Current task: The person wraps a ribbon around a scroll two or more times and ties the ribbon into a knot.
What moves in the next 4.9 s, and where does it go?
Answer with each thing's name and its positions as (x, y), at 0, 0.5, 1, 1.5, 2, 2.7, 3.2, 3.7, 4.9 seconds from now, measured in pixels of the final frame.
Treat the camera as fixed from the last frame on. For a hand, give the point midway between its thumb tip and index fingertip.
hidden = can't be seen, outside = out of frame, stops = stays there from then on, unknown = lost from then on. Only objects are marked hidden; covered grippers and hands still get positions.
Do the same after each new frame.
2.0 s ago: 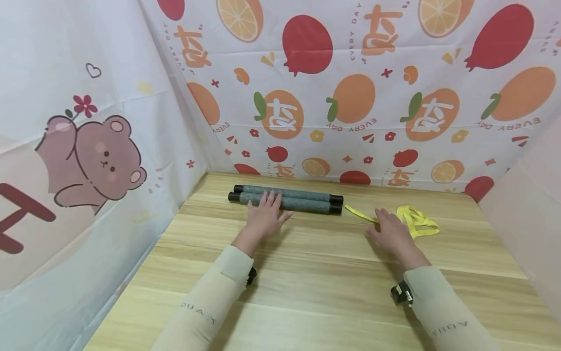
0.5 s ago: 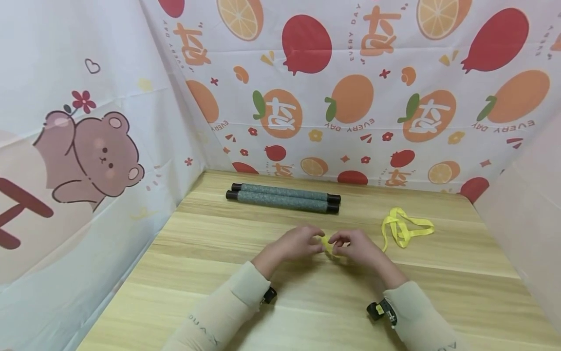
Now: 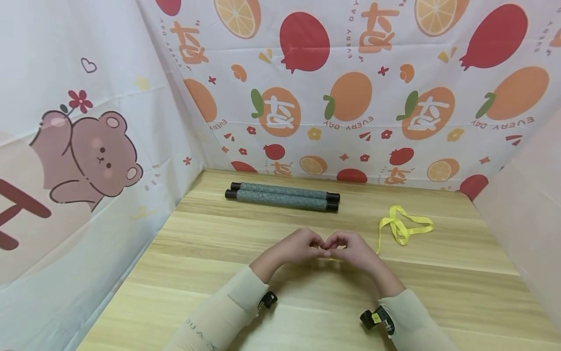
yellow ribbon: (399, 228) (397, 229) (395, 234) (392, 245) (361, 262) (344, 248) (338, 243) (338, 249) (338, 249)
left hand: (314, 256) (301, 259) (270, 250) (241, 234) (230, 226) (199, 224) (190, 223) (190, 222) (192, 226)
right hand: (310, 251) (303, 257) (313, 263) (336, 264) (357, 270) (413, 266) (447, 264) (444, 267) (426, 265)

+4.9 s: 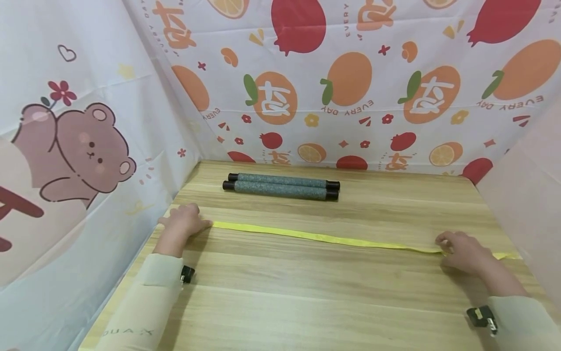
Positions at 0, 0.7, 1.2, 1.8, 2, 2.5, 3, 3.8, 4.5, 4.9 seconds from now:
left hand: (189, 220) (237, 229) (251, 230) (247, 230) (246, 230) (242, 227) (237, 219) (249, 232) stops
right hand: (427, 254) (391, 251) (376, 248) (368, 249) (369, 249) (368, 247) (368, 247) (369, 248) (346, 222) (313, 201)

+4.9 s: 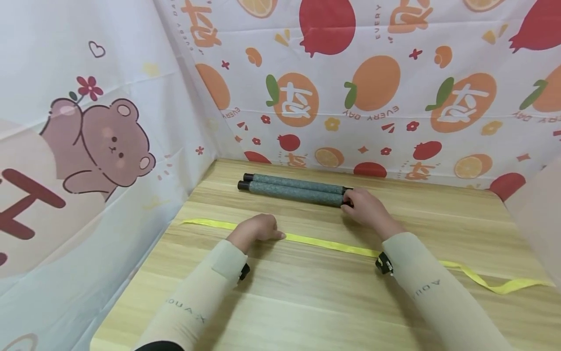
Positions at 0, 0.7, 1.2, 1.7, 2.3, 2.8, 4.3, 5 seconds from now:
green scroll with dark ends: (295, 190) (292, 190) (292, 190) (293, 193) (294, 196) (297, 198) (295, 210) (309, 224)
left hand: (263, 238) (262, 238) (263, 238) (263, 239) (262, 237) (261, 234) (279, 183) (296, 194)
right hand: (329, 206) (308, 195) (311, 196) (308, 204) (307, 209) (312, 217) (300, 241) (293, 248)

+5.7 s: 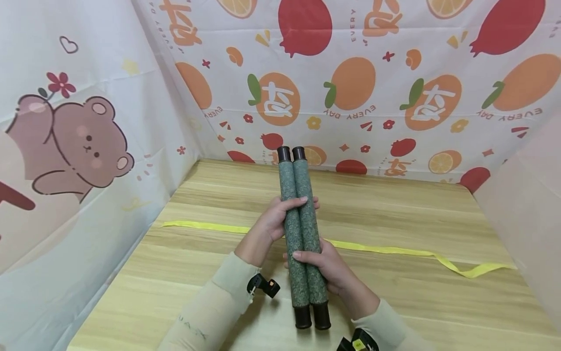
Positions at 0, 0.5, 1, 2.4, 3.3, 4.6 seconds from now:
green scroll with dark ends: (302, 232) (301, 244) (305, 249) (329, 255) stops
left hand: (293, 195) (288, 185) (294, 192) (316, 220) stops
right hand: (279, 248) (276, 256) (282, 252) (318, 233) stops

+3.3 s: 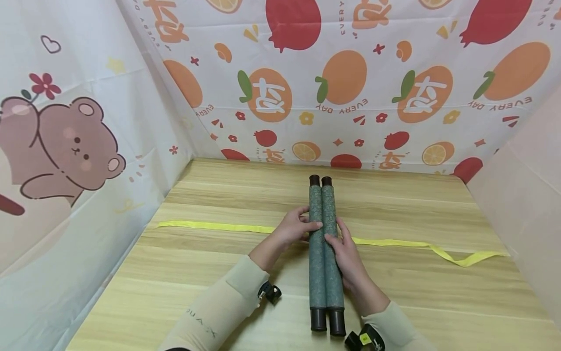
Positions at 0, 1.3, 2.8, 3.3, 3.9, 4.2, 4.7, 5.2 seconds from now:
left hand: (303, 215) (306, 216) (304, 225) (304, 226) (303, 228) (303, 228) (303, 226) (303, 221)
right hand: (318, 226) (316, 229) (313, 233) (314, 233) (313, 234) (312, 237) (314, 234) (314, 232)

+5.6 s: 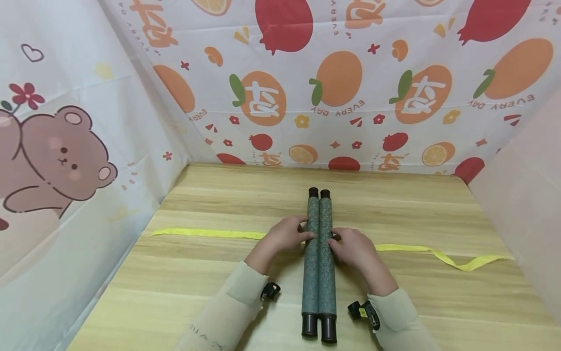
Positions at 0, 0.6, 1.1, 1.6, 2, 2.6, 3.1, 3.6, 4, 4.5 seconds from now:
yellow ribbon: (377, 247) (341, 245) (349, 247) (352, 248) (352, 248) (350, 250) (349, 251) (344, 255) (344, 264) (345, 265)
left hand: (299, 228) (281, 242) (279, 247) (278, 243) (274, 213) (268, 206) (272, 201) (280, 197) (288, 196) (323, 220)
right hand: (315, 236) (329, 244) (336, 249) (332, 247) (341, 233) (346, 220) (357, 215) (355, 207) (347, 203) (328, 204)

